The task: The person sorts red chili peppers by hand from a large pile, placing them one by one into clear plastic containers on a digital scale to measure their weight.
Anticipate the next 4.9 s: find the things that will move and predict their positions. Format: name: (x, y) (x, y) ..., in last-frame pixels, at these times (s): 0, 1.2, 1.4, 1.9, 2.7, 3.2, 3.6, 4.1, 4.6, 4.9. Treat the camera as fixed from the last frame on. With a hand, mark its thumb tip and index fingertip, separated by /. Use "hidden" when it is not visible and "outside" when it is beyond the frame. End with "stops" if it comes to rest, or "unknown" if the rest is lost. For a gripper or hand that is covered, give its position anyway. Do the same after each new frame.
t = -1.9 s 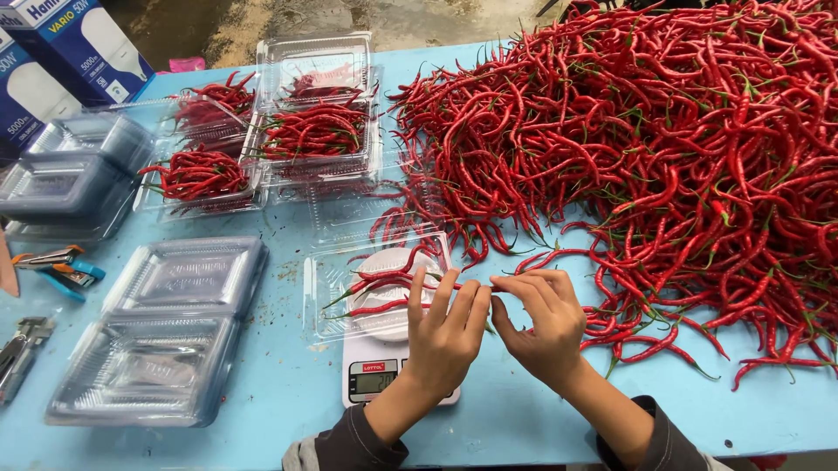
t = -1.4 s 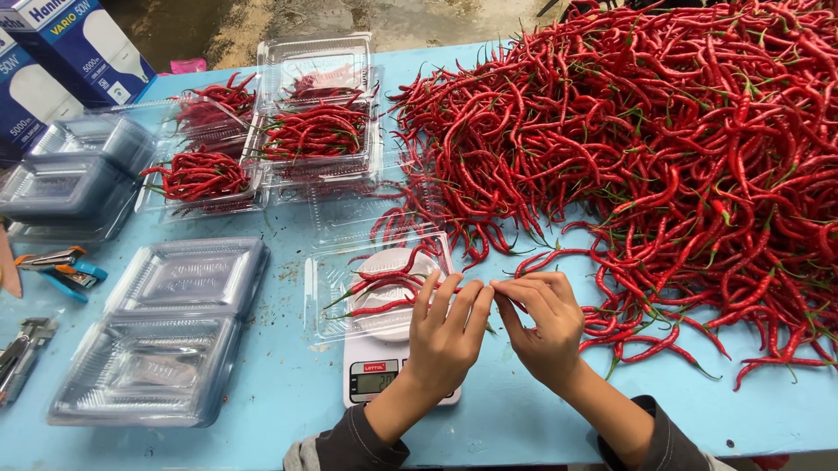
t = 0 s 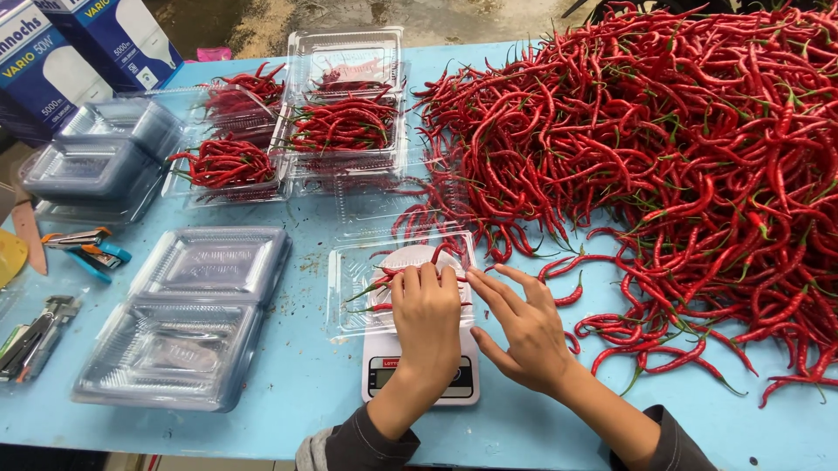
left hand: (428, 280)/(443, 288) (433, 280)/(437, 283) (435, 281)/(440, 282) (440, 278)/(445, 280) (485, 287)/(492, 280) (524, 291)/(531, 287) (546, 315)/(555, 289) (543, 312)/(554, 292) (551, 335)/(558, 302) (549, 329)/(557, 296)
right hand: (472, 325)/(472, 277) (468, 319)/(459, 293) (472, 315)/(462, 294) (461, 320)/(461, 298) (511, 293)/(505, 275) (581, 276)/(573, 264) (563, 301)/(565, 292) (573, 303)/(569, 295) (571, 295)/(565, 290) (577, 293)/(564, 285)

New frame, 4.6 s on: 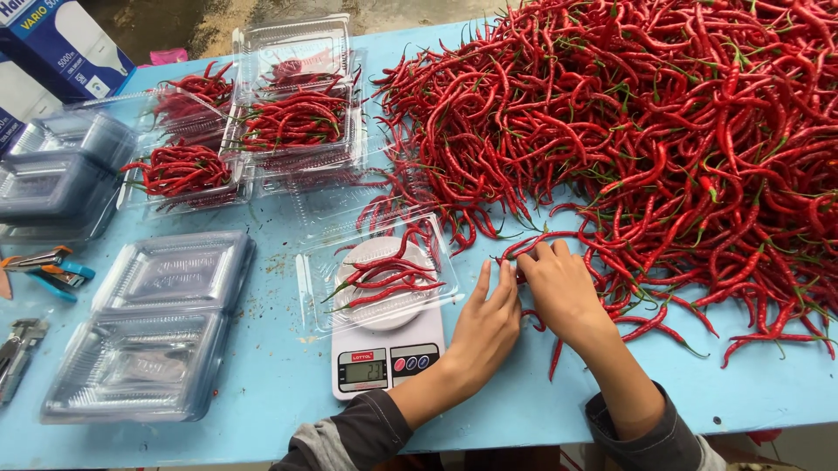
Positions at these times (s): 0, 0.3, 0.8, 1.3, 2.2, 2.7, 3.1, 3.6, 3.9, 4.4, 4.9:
curved red chili pepper: (517, 275) (515, 270) (517, 269) (509, 254) (469, 258) (451, 259) (439, 257) (432, 255) (423, 255) (416, 253) (402, 257)
left hand: (513, 315)/(519, 282) (511, 309)/(517, 276) (512, 308)/(515, 284) (496, 284)/(506, 259) (460, 263)/(465, 263) (437, 256)/(447, 247) (425, 258)/(432, 248) (419, 262)/(421, 248) (412, 265)/(413, 249) (394, 261)/(399, 256) (445, 274)/(453, 267)
right hand: (535, 273)/(529, 269) (540, 271)/(527, 264) (534, 272)/(529, 268) (515, 251)/(511, 242) (488, 265)/(497, 260) (464, 283)/(465, 271) (457, 293)/(454, 267) (456, 295)/(448, 275) (452, 304)/(441, 281) (450, 305)/(439, 280) (467, 289)/(459, 281)

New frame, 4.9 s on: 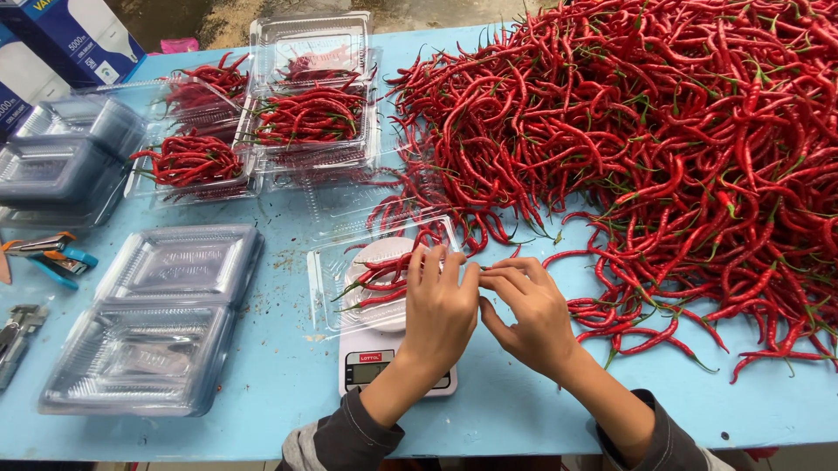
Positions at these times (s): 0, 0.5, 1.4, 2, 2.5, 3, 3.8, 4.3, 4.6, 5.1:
left hand: (462, 277)/(471, 270) (524, 308)/(523, 297) (529, 332)/(532, 336) (538, 331)/(540, 341) (532, 318)/(531, 332) (531, 340)/(549, 319) (527, 342)/(546, 329) (534, 322)/(540, 318) (528, 312)/(539, 309) (525, 307)/(535, 303)
right hand: (483, 294)/(476, 285) (522, 275)/(524, 273) (565, 307)/(564, 304) (575, 307)/(569, 308) (573, 304)/(565, 308) (569, 307)/(562, 306) (552, 309)/(554, 313) (558, 317)/(550, 316) (556, 311)/(552, 313) (543, 319)/(540, 310)

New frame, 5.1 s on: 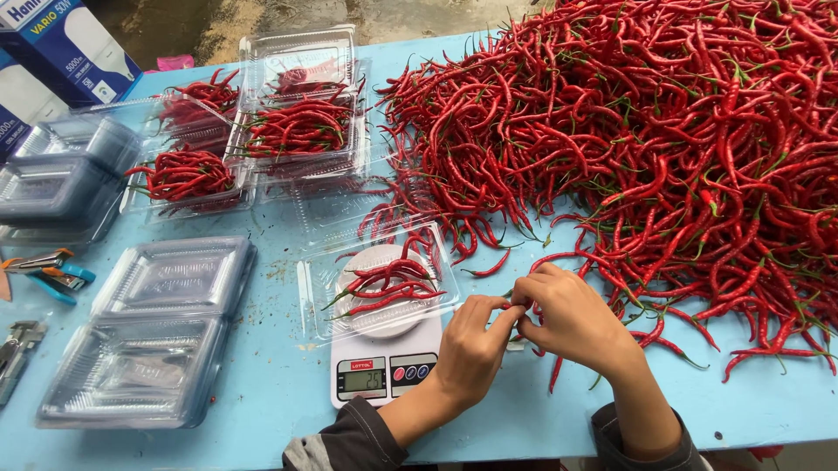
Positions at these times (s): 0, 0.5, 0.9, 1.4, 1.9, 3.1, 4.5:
red chili pepper with green stem: (519, 301) (511, 293) (484, 277) (480, 279) (471, 277) (469, 277) (398, 264)
left hand: (507, 311)/(516, 307) (494, 300)/(497, 292) (470, 286)/(468, 277) (470, 283)/(470, 276) (463, 283)/(475, 279) (452, 275)/(462, 269) (405, 276)/(412, 265)
right hand: (527, 322)/(524, 313) (522, 295)/(521, 283) (514, 282)/(515, 272) (501, 281)/(495, 268) (487, 288)/(484, 280) (485, 282)/(488, 269) (475, 296)/(454, 281)

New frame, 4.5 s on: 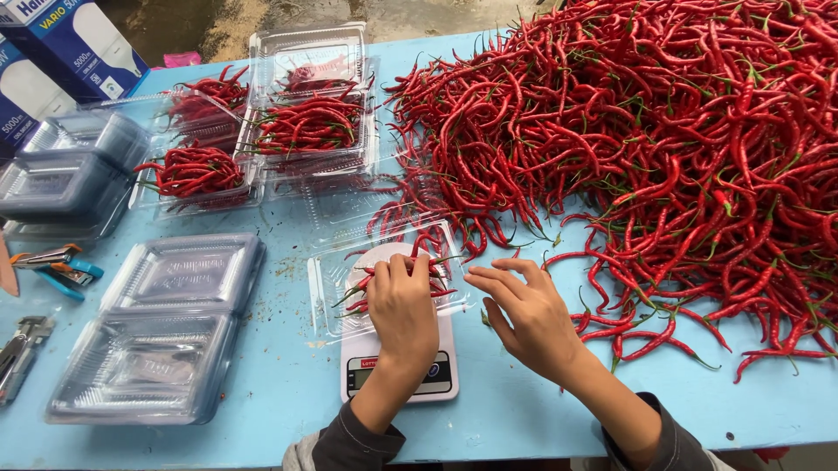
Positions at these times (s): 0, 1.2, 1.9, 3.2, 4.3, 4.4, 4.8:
slender red chili pepper: hidden hidden (516, 275) (524, 279) (497, 259) (489, 261) (452, 267)
left hand: (416, 275)/(423, 264) (528, 307)/(513, 291) (536, 320)/(508, 279) (515, 307)/(525, 297) (459, 280)/(478, 277) (453, 275)/(469, 270) (443, 273)/(453, 263)
right hand: (488, 295)/(468, 280) (533, 268)/(517, 262) (533, 273)/(518, 269) (534, 265)/(530, 265) (525, 264)/(520, 255) (511, 270)/(506, 264) (493, 287)/(486, 274)

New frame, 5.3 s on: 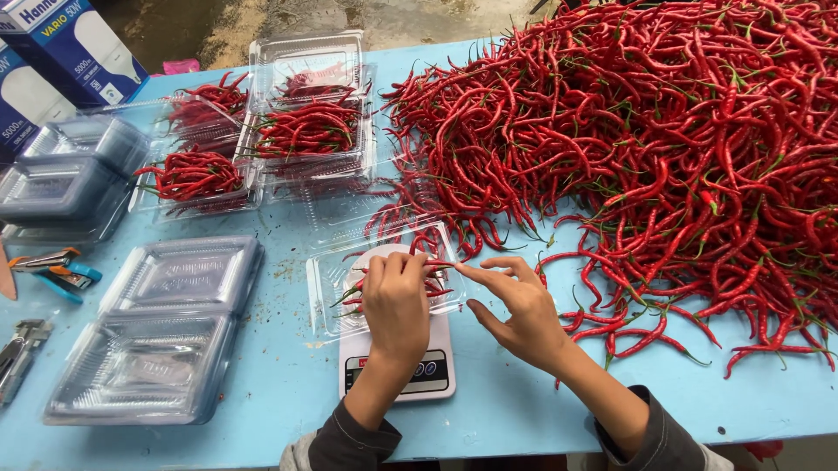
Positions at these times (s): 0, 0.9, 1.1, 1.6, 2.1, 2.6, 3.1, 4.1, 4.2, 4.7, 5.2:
slender red chili pepper: (427, 267) (413, 266) (410, 267) stops
small bunch of long red chilies: (550, 259) (550, 259) (545, 269) (536, 286) (537, 287) (537, 295) (535, 301) (536, 318) (531, 314) (496, 279) (490, 281)
left hand: (426, 264)/(425, 262) (400, 269)/(403, 258) (431, 262)/(438, 257) (516, 304)/(524, 290) (518, 304)/(524, 295) (527, 308)/(524, 294) (528, 307)/(514, 303) (490, 337)/(512, 326) (500, 319)/(507, 324) (469, 288)/(476, 275) (479, 286)/(480, 270)
right hand: (472, 299)/(461, 266) (472, 297)/(461, 274) (503, 272)/(488, 257) (549, 274)/(537, 268) (559, 285)/(543, 282) (554, 286)/(542, 290) (536, 305)/(534, 301) (532, 331)/(530, 317) (525, 331)/(522, 311) (503, 284)/(491, 264) (503, 285)/(484, 261)

